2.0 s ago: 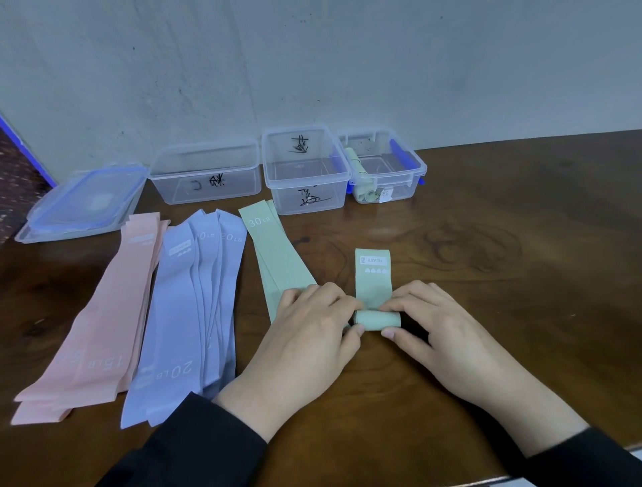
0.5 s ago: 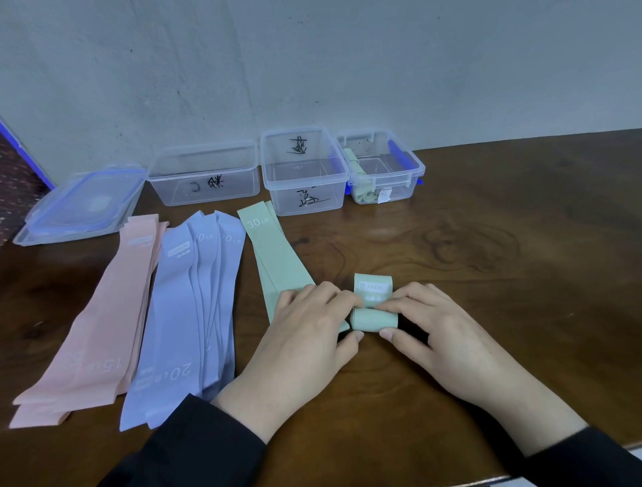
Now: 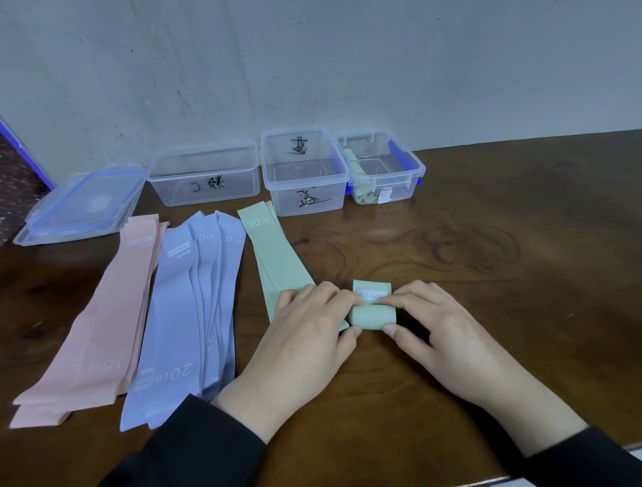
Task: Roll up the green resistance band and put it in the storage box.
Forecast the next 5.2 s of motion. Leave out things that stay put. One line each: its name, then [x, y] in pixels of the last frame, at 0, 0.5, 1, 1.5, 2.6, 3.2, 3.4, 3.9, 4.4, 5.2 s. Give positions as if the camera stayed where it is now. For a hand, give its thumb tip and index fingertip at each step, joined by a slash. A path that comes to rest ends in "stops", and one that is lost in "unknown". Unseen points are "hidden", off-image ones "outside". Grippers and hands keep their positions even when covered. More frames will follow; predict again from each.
green resistance band: [373, 312] [374, 314] [375, 315] [374, 307] [394, 285] [393, 274] [405, 255] [405, 138] [393, 169] [395, 187]
left hand: [361, 320]/[362, 294] [361, 320]/[364, 295] [363, 317]/[362, 293] [377, 311]/[371, 287] [389, 290]/[400, 262] [388, 262]/[392, 256] [401, 241]/[403, 237] [373, 197]/[374, 170] [374, 207]/[370, 167] [377, 210]/[367, 169]
right hand: [386, 330]/[375, 300] [384, 334]/[377, 302] [387, 325]/[378, 305] [387, 306]/[378, 299] [385, 302]/[388, 278] [397, 278]/[388, 261] [412, 257]/[398, 248] [408, 146]/[408, 137] [395, 170]/[391, 161] [389, 172]/[396, 181]

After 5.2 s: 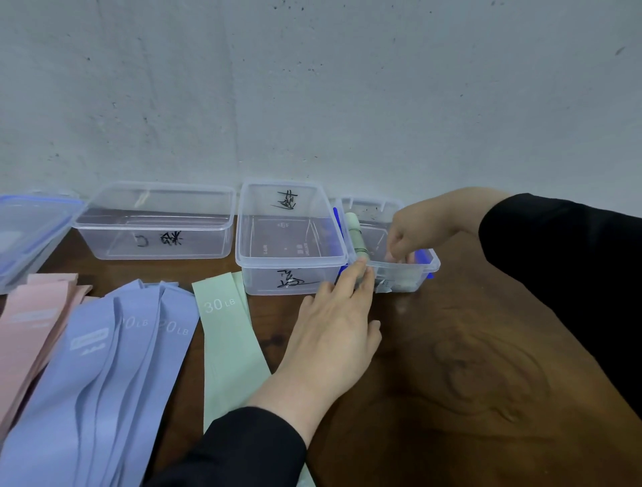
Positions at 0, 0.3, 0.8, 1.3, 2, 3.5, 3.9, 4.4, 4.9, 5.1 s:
green resistance band: [237, 372] [237, 372] [237, 372] [259, 406] [295, 417] [347, 435] [350, 445] stops
left hand: [379, 312]/[371, 256] [378, 311]/[376, 261] [348, 257]/[352, 248] [222, 401]/[244, 377] [286, 480]/[292, 392] outside outside outside outside outside
right hand: [392, 255]/[399, 267] [381, 256]/[398, 268] [371, 219]/[373, 243] [266, 429]/[266, 400] [364, 446]/[341, 464] outside outside outside outside outside

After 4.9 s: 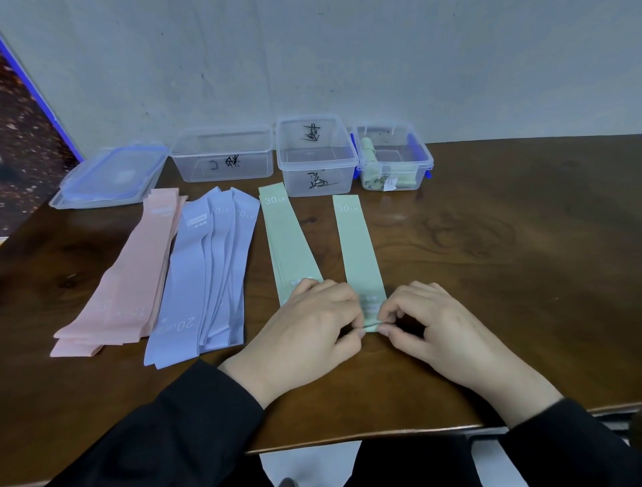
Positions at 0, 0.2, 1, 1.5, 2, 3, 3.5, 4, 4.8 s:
left hand: [363, 324]/[357, 333] [363, 323]/[359, 329] [363, 314]/[359, 321] [358, 306]/[356, 310] [364, 307]/[361, 304] [364, 303]/[363, 290] [363, 298]/[362, 295] [362, 300]/[361, 292] [364, 300]/[362, 287]
right hand: [381, 332]/[383, 332] [381, 330]/[379, 334] [381, 325]/[381, 326] [379, 316]/[372, 316] [380, 313]/[373, 308] [379, 312]/[371, 299] [378, 313]/[374, 302] [379, 310]/[373, 298] [378, 312]/[373, 295]

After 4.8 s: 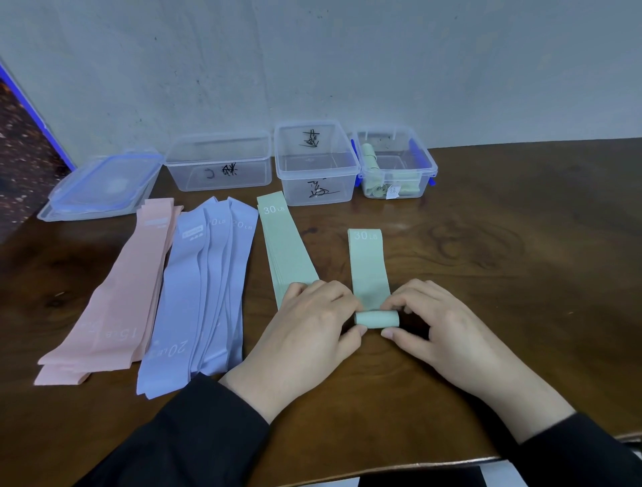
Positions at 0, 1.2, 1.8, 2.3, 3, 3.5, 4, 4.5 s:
green resistance band: [371, 287] [374, 298] [374, 301] [376, 305] [376, 310] [376, 312] [376, 300] [374, 286]
left hand: [370, 319]/[367, 304] [371, 324]/[369, 301] [369, 321]/[366, 296] [368, 322]/[366, 297] [370, 323]/[365, 296] [368, 323]/[365, 298] [367, 301]/[370, 285] [373, 292]/[368, 268]
right hand: [385, 332]/[379, 312] [384, 331]/[380, 314] [386, 325]/[378, 309] [387, 325]/[378, 308] [386, 328]/[378, 306] [386, 327]/[378, 301] [383, 304]/[376, 288] [374, 301]/[368, 275]

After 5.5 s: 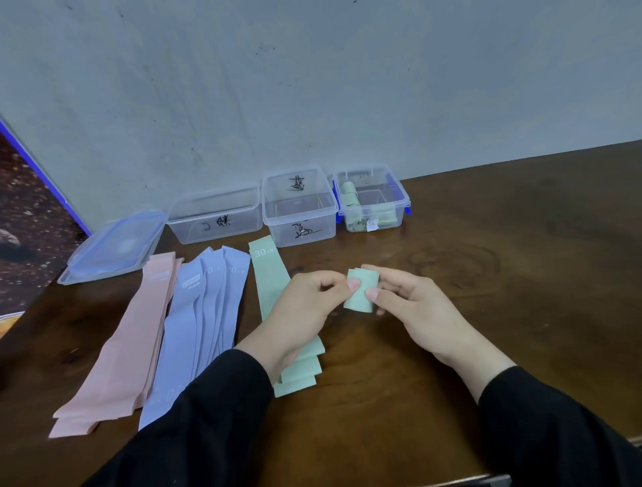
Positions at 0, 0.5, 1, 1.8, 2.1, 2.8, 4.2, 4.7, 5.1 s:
green resistance band: [361, 289] [358, 267] [356, 224] [364, 187] stops
green resistance band: [273, 285] [273, 285] [273, 285] [273, 285] [273, 285] [273, 285] [298, 299] [300, 287] [329, 269]
left hand: [356, 275]/[363, 296] [357, 244]/[365, 267] [349, 207]/[352, 225] [342, 219]/[347, 207] [340, 218]/[345, 215] [341, 216]/[347, 211] [265, 293]/[270, 282] [263, 278]/[270, 276] [301, 296]/[310, 275]
right hand: [369, 289]/[358, 262] [376, 281]/[362, 253] [361, 240]/[350, 218] [371, 183]/[374, 181] [376, 179]/[375, 183] [359, 162]/[358, 162] [302, 323]/[292, 316] [327, 293]/[314, 301] [352, 241]/[337, 249]

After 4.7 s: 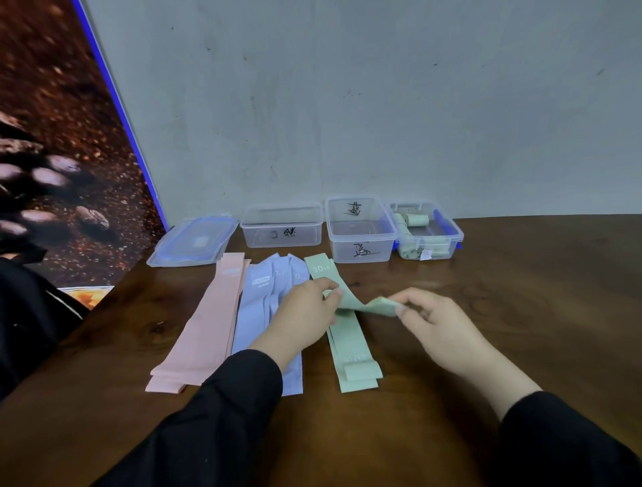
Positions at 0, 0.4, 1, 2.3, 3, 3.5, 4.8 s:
green resistance band: [353, 302] [388, 289] [420, 250] [407, 326] stops
left hand: [338, 285]/[340, 285] [372, 306]/[379, 289] [397, 239]/[417, 229] [412, 393]/[407, 390] [408, 378]/[409, 379] [408, 379]/[406, 380] [407, 363]/[408, 361]
right hand: [397, 306]/[386, 311] [435, 263]/[424, 267] [464, 267]/[449, 262] [420, 405]/[418, 396] [421, 389]/[418, 391] [422, 387]/[415, 384] [424, 378]/[414, 365]

